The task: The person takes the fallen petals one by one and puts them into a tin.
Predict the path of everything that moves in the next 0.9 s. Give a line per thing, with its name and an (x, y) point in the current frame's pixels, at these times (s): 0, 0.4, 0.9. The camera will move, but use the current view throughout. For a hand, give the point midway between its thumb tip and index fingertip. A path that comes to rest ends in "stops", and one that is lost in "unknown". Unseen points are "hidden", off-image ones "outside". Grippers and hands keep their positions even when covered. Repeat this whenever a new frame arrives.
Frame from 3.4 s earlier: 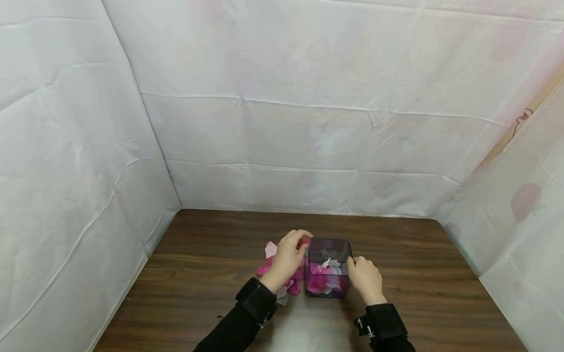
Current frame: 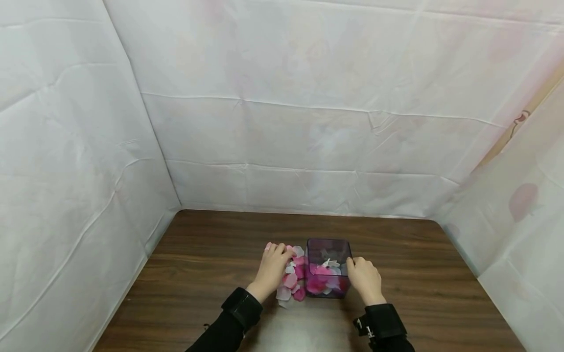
left hand: (289, 260) (303, 247) (329, 253)

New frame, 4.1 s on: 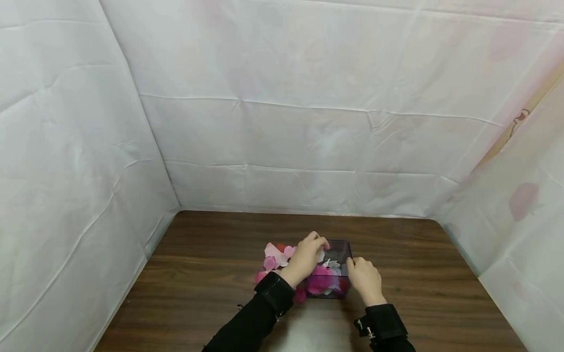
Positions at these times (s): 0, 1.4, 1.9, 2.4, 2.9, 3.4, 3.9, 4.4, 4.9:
coral pink petal: (264, 293) (264, 293) (265, 289) (263, 292) (265, 279) (284, 263) (306, 246) (328, 257) hidden
left hand: (324, 251) (268, 303) (263, 290) (260, 290) (265, 276) (282, 266) (308, 248) (330, 260) (313, 252)

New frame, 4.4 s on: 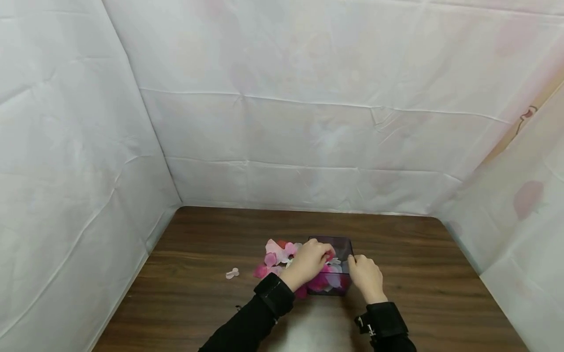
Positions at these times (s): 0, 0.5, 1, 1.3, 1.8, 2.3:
left hand: (331, 258) (314, 250) (264, 255) (252, 268) (243, 280) (250, 278)

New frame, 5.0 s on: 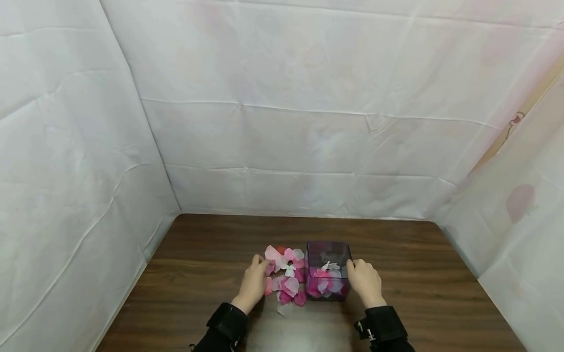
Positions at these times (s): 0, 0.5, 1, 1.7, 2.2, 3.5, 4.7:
magenta petal: (269, 269) (305, 251) (331, 267) hidden hidden hidden hidden
left hand: (267, 272) (306, 249) (333, 266) (291, 277) (284, 288) (283, 263) (331, 257)

